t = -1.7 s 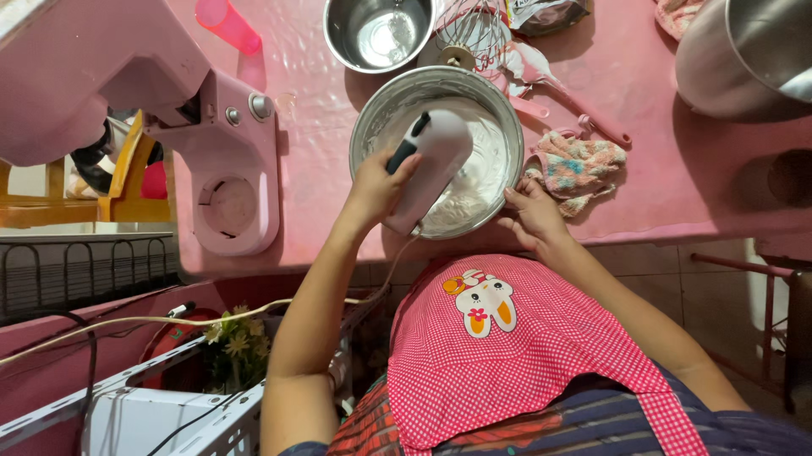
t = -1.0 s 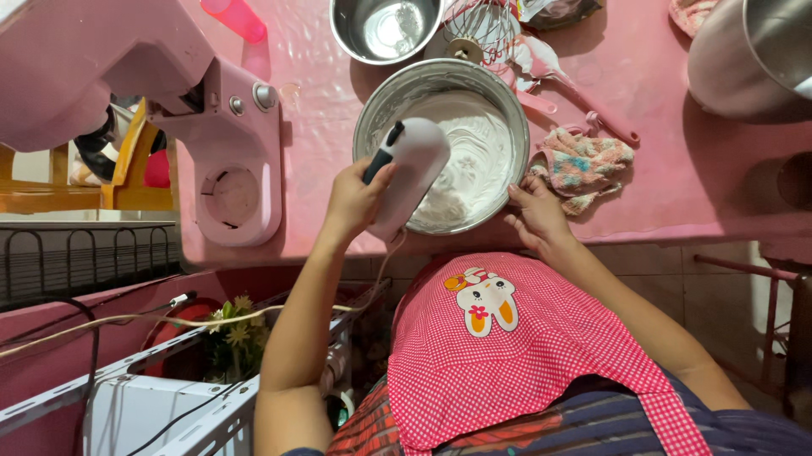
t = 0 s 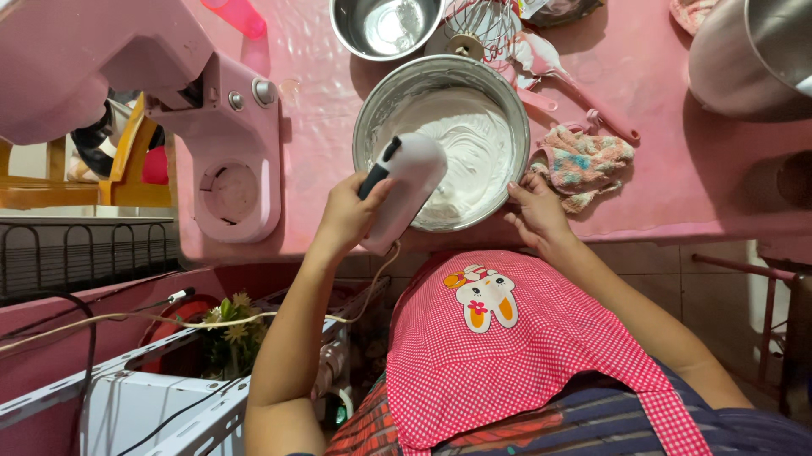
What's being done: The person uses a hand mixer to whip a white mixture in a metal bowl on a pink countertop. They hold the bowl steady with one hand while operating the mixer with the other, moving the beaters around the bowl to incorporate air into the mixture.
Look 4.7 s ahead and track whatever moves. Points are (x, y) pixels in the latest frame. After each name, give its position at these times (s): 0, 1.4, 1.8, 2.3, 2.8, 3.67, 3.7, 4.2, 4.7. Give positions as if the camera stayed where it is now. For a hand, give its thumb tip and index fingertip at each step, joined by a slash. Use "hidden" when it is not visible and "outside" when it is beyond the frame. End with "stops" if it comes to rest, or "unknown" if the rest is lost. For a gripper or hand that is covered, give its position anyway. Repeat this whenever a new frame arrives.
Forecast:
pale pink hand mixer: (402, 186) (403, 183) (420, 171) (452, 117) (393, 137) (445, 179) (451, 174) (453, 105) (388, 149)
left hand: (385, 181)/(379, 194) (389, 177)/(379, 191) (410, 169)/(398, 179) (456, 109)/(430, 121) (397, 132)/(370, 140) (434, 176)/(414, 187) (441, 170)/(420, 183) (452, 103)/(423, 113) (386, 144)/(363, 150)

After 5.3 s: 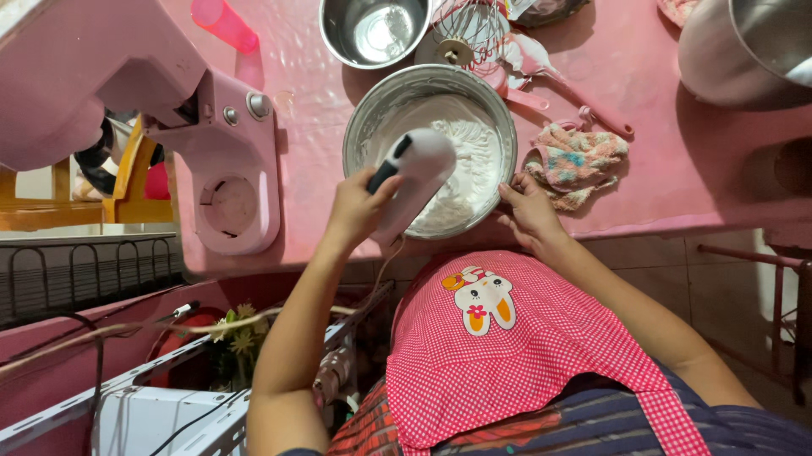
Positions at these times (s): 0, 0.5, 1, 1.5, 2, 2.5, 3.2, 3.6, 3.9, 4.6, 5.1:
pale pink hand mixer: (412, 180) (427, 141) (375, 173) (383, 154) (395, 132) (419, 120) (381, 177) (375, 138) (407, 107) (459, 134) (394, 207)
left hand: (404, 179)/(390, 185) (421, 140)/(400, 155) (368, 170)/(351, 180) (375, 152)/(360, 166) (393, 127)/(372, 146) (408, 99)/(398, 130) (375, 166)/(360, 175) (368, 131)/(350, 151) (406, 97)/(386, 118) (456, 122)/(439, 140) (391, 206)/(374, 217)

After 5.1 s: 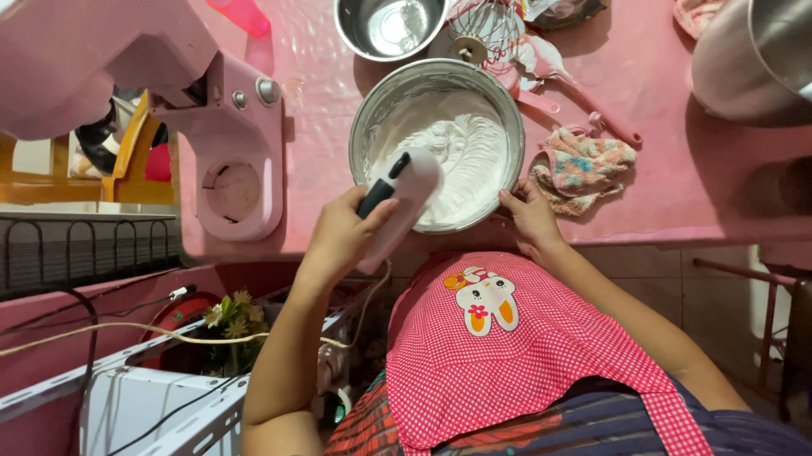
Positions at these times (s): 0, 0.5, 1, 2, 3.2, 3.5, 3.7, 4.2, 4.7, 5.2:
pale pink hand mixer: (400, 204) (348, 171) (370, 113) (434, 124) (436, 179) (385, 187) (373, 174) (391, 126) (431, 133) (397, 178)
left hand: (397, 202)/(378, 212) (339, 168)/(322, 183) (358, 102)/(346, 124) (417, 111)/(410, 138) (429, 174)/(413, 187) (382, 184)/(361, 196) (367, 169)/(344, 190) (382, 118)/(368, 131) (425, 124)/(417, 144) (389, 165)/(377, 175)

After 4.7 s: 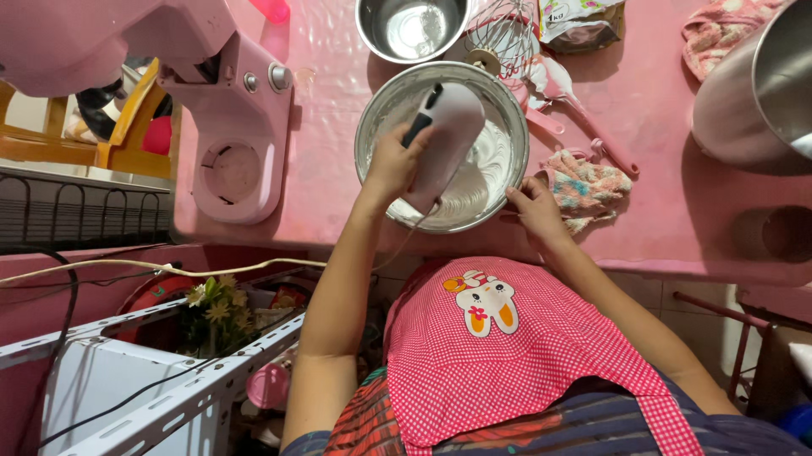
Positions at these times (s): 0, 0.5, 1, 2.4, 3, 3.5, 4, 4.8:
pale pink hand mixer: (441, 139) (404, 179) (394, 146) (405, 182) (460, 128) (422, 151) (425, 143) (407, 150)
left hand: (437, 130)/(426, 148) (398, 166)/(383, 174) (388, 139)/(371, 152) (394, 177)/(381, 185) (466, 119)/(438, 129) (427, 139)/(403, 151) (425, 131)/(401, 147) (403, 141)/(386, 149)

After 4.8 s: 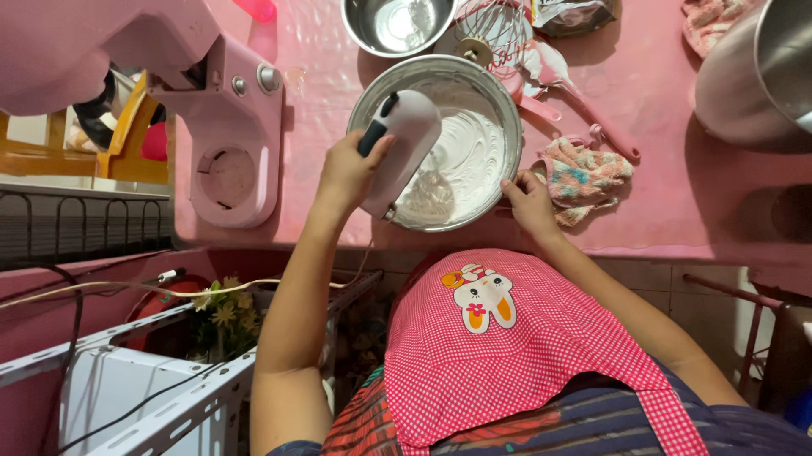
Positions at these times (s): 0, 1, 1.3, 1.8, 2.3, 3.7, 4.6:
pale pink hand mixer: (398, 147) (427, 93) (454, 127) (388, 172) (393, 120) (428, 146) (467, 153)
left hand: (393, 138)/(378, 147) (424, 77)/(406, 97) (452, 114)/(434, 131) (390, 169)/(364, 172) (385, 109)/(370, 126) (426, 139)/(406, 152) (469, 154)/(449, 157)

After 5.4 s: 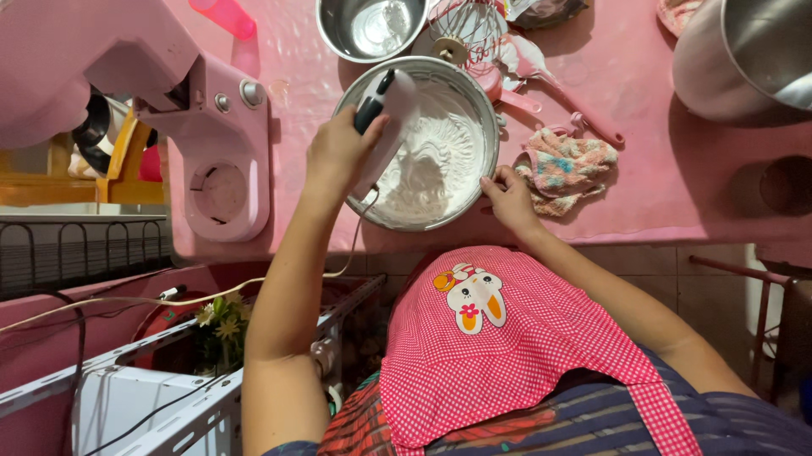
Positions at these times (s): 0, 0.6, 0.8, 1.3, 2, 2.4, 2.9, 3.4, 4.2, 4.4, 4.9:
pale pink hand mixer: (382, 125) (381, 190) (398, 194) (404, 157) (405, 152) (379, 187) (401, 179) (394, 186) (399, 186) stops
left hand: (389, 118)/(364, 129) (381, 183)/(369, 190) (403, 188)/(385, 195) (391, 143)/(383, 158) (393, 136)/(384, 164) (366, 169)/(361, 192) (387, 162)/(382, 185) (380, 174)/(376, 198) (385, 174)/(381, 199) (383, 173)/(380, 197) (390, 175)/(385, 198)
right hand: (480, 179)/(486, 182) (475, 183)/(481, 186) (481, 179)/(485, 182) (492, 172)/(498, 175) (490, 172)/(493, 176) (495, 172)/(499, 176) stops

